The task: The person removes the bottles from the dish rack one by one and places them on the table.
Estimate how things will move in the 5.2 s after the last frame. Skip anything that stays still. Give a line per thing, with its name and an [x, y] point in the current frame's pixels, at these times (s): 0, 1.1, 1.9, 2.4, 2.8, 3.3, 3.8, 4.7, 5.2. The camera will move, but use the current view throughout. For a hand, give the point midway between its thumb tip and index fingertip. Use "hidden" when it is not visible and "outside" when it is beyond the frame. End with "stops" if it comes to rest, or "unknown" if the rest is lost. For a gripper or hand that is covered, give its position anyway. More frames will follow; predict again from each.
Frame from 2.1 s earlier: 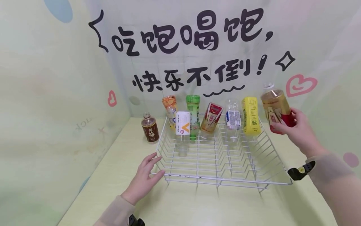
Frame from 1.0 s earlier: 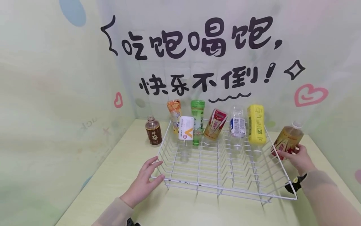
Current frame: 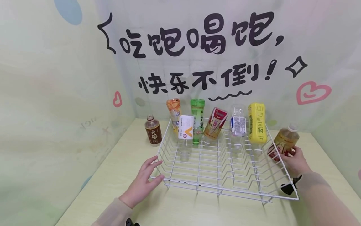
amber bottle with red and gold label: [284, 143] [281, 143] [275, 140] stops
right hand: [279, 149] [283, 153] [302, 154] [314, 137] [293, 116] [262, 117] [254, 123] [251, 125] [252, 125]

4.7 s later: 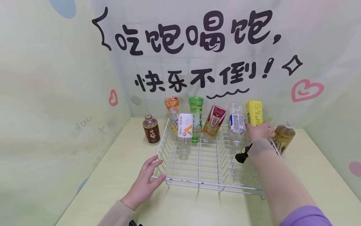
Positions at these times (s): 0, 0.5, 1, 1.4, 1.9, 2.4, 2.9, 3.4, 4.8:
yellow-label bottle: [255, 119] [256, 119] [259, 116] [263, 109] [258, 105] [243, 111] [227, 123] [214, 132] [206, 140]
right hand: [249, 123] [250, 123] [252, 120] [254, 112] [251, 108] [240, 118] [229, 127] [217, 134] [204, 144]

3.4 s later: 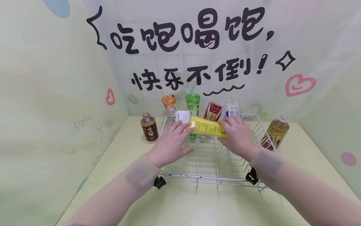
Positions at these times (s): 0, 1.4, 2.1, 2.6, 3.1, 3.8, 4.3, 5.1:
yellow-label bottle: [210, 128] [203, 136] [200, 133] [184, 128] [165, 126] [140, 132] [125, 133] [139, 134]
left hand: [189, 138] [193, 136] [183, 134] [169, 132] [154, 133] [135, 138] [123, 137] [134, 139]
right hand: [214, 130] [202, 140] [219, 137] [241, 141] [262, 150] [269, 165] stops

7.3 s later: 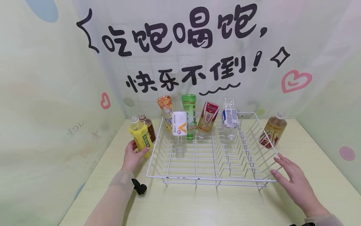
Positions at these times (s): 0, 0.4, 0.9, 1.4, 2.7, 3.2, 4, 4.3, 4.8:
clear bottle with white and orange label: [179, 129] [179, 129] [179, 129] [179, 129] [180, 127] [179, 126] [179, 127] [178, 125] [181, 119]
left hand: [138, 143] [133, 145] [118, 148] [109, 143] [173, 123] [176, 128] [176, 131] [175, 129] [178, 122]

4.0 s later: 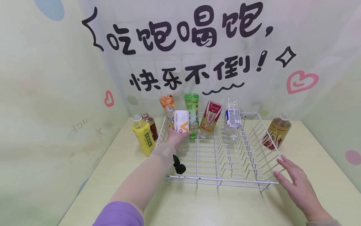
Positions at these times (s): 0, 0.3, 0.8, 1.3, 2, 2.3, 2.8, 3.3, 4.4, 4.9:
clear bottle with white and orange label: [181, 126] [180, 124] [183, 118] [188, 108] [196, 116] [197, 119] [201, 124] [203, 125] [202, 130] [205, 132]
left hand: [178, 129] [178, 128] [180, 121] [183, 114] [187, 123] [188, 124] [190, 126] [190, 128] [195, 132] [197, 133]
right hand: [271, 165] [271, 165] [271, 165] [271, 165] [268, 158] [256, 145] [229, 130] [214, 123] [199, 131] [203, 133]

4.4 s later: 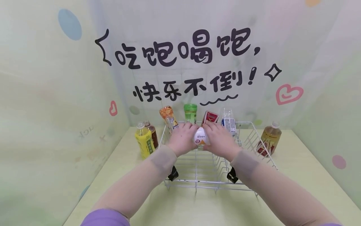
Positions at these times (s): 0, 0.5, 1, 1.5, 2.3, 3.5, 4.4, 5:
clear bottle with white and orange label: [200, 136] [203, 137] [205, 137] [211, 136] [235, 132] [279, 129] [299, 145] [287, 152]
left hand: [193, 137] [196, 138] [197, 137] [195, 136] [163, 151] unknown
right hand: [198, 136] [201, 138] [203, 139] [211, 138] [232, 136] [273, 138] [285, 152] [275, 158]

